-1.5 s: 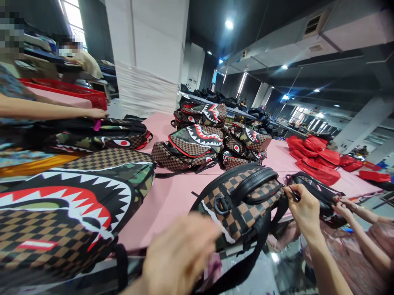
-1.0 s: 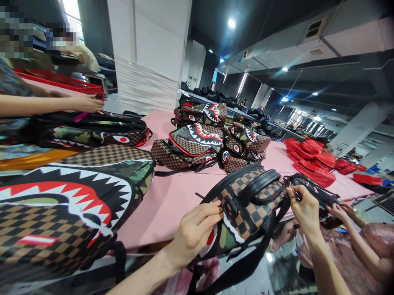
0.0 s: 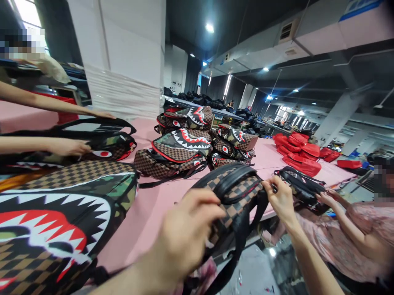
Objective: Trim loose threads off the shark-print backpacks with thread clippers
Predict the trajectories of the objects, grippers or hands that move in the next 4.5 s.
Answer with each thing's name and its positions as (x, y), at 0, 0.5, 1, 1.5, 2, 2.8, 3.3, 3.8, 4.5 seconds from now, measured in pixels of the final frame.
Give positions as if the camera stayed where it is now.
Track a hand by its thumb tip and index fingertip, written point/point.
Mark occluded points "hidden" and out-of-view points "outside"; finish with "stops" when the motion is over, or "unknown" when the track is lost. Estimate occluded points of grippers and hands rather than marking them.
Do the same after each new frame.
shark-print checkered backpack: (233, 209) (219, 207) (215, 206) (220, 202) (223, 203) (216, 199) (218, 203) (205, 225) (183, 252)
small thread clippers: (273, 187) (257, 177) (257, 156) (236, 150) (238, 151) (248, 187) (253, 195) (250, 160) (210, 230)
left hand: (214, 216)/(230, 216) (226, 187)/(233, 175) (225, 187)/(228, 165) (226, 198)/(228, 183) (235, 195)/(231, 192) (195, 175)/(198, 181) (214, 196)/(219, 189) (207, 156)/(216, 162) (170, 224)/(181, 231)
right hand: (264, 182)/(266, 187) (260, 178)/(254, 177) (246, 152)/(241, 158) (228, 154)/(225, 157) (233, 151)/(232, 155) (236, 184)/(237, 189) (241, 196)/(239, 193) (239, 164)/(234, 167) (202, 232)/(209, 235)

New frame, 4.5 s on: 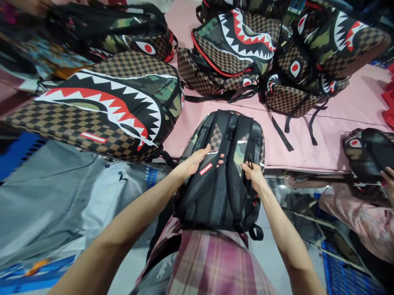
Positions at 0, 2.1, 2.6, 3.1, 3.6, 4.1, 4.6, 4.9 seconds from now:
shark-print checkered backpack: (222, 172) (227, 164) (229, 170) (225, 172) (223, 168) (224, 159) (223, 150) (222, 149)
small thread clippers: (249, 166) (279, 153) (280, 152) (281, 154) (277, 153) (289, 144) (244, 100) (237, 104)
left hand: (211, 146)/(221, 155) (273, 123)/(262, 123) (248, 131)/(249, 115) unknown
right hand: (241, 164)/(247, 169) (275, 151)/(266, 152) (275, 151)/(266, 152) (273, 153)/(266, 153) (270, 153)/(263, 155) (277, 140)/(277, 139) (240, 103)/(243, 96) (238, 105)/(237, 103)

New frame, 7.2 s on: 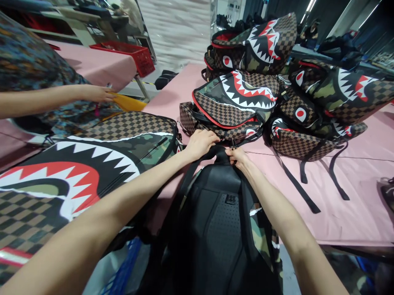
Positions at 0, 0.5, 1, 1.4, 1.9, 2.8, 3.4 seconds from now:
shark-print checkered backpack: (219, 229) (220, 229) (219, 230) (215, 236) (206, 282) outside outside
small thread clippers: (233, 145) (233, 145) (233, 146) (232, 147) (232, 171) (182, 269) (162, 293)
left hand: (214, 144)/(218, 142) (220, 161)/(221, 162) (218, 164)/(216, 164) (182, 175)/(185, 184) (178, 169)/(194, 175) (158, 260)/(166, 249) outside/(145, 291)

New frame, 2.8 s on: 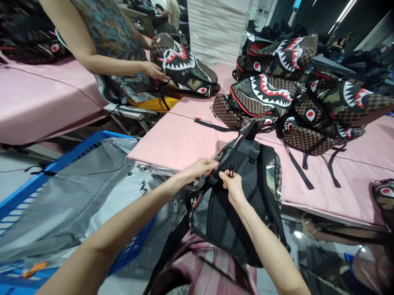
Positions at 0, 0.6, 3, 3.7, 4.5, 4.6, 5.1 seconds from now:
shark-print checkered backpack: (237, 201) (237, 201) (234, 189) (253, 200) (256, 203) (259, 203) (250, 199)
small thread clippers: (230, 173) (215, 187) (289, 247) (334, 236) (323, 225) (326, 224) (325, 229)
left hand: (220, 164)/(219, 166) (210, 180)/(207, 184) (228, 212)/(228, 208) (313, 243)/(311, 231) (319, 239)/(318, 241) (325, 242)/(319, 241) (308, 233)/(308, 226)
right hand: (219, 173)/(225, 178) (218, 185)/(210, 182) (282, 245)/(285, 234) (323, 225)/(320, 226) (306, 218)/(308, 221) (307, 218)/(308, 220) (314, 222)/(317, 221)

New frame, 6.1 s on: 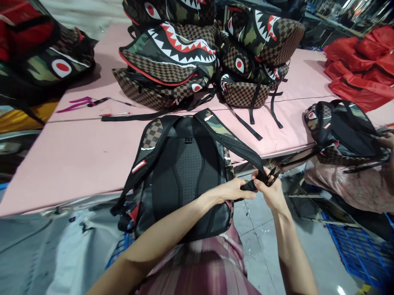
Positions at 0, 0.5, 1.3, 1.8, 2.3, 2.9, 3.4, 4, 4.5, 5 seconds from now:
shark-print checkered backpack: (183, 180) (181, 180) (184, 173) (184, 173) (184, 174) (185, 175) (184, 174) (186, 177) (180, 183) (173, 179)
small thread clippers: (272, 175) (238, 201) (228, 138) (225, 137) (231, 140) (227, 141) (226, 140) (221, 178) (227, 163) (153, 141)
left hand: (258, 199)/(254, 199) (201, 168)/(204, 172) (218, 136)/(216, 140) (218, 136)/(218, 140) (220, 146)/(218, 144) (218, 141)/(220, 145) (221, 141)/(222, 145) (189, 158)/(194, 155) (142, 135)/(146, 132) (141, 140)/(147, 143)
right hand: (253, 181)/(252, 173) (229, 208)/(226, 187) (230, 140)/(231, 137) (227, 136)/(227, 137) (234, 141)/(234, 138) (229, 142)/(228, 142) (230, 139)/(229, 141) (216, 180)/(208, 165) (219, 163)/(218, 159) (156, 143)/(159, 142)

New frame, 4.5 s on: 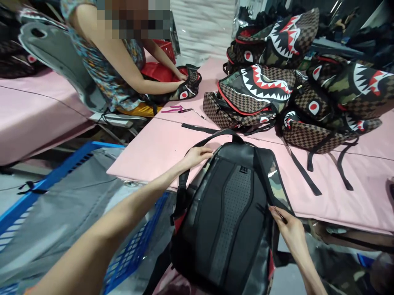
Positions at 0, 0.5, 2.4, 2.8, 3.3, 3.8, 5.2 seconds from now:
shark-print checkered backpack: (227, 215) (222, 207) (230, 210) (228, 211) (229, 206) (226, 202) (224, 206)
small thread clippers: (280, 216) (217, 162) (248, 207) (248, 210) (266, 179) (251, 170) hidden
left hand: (212, 155)/(214, 151) (208, 157)/(210, 160) (242, 168)/(236, 170) (239, 182)/(244, 183) (245, 174)/(244, 178) (235, 171)/(240, 169) (229, 205)/(233, 204)
right hand: (272, 211)/(269, 204) (219, 164)/(221, 164) (248, 197)/(249, 199) (253, 198)/(249, 198) (267, 172)/(262, 168) (250, 171)/(249, 169) (242, 193)/(243, 196)

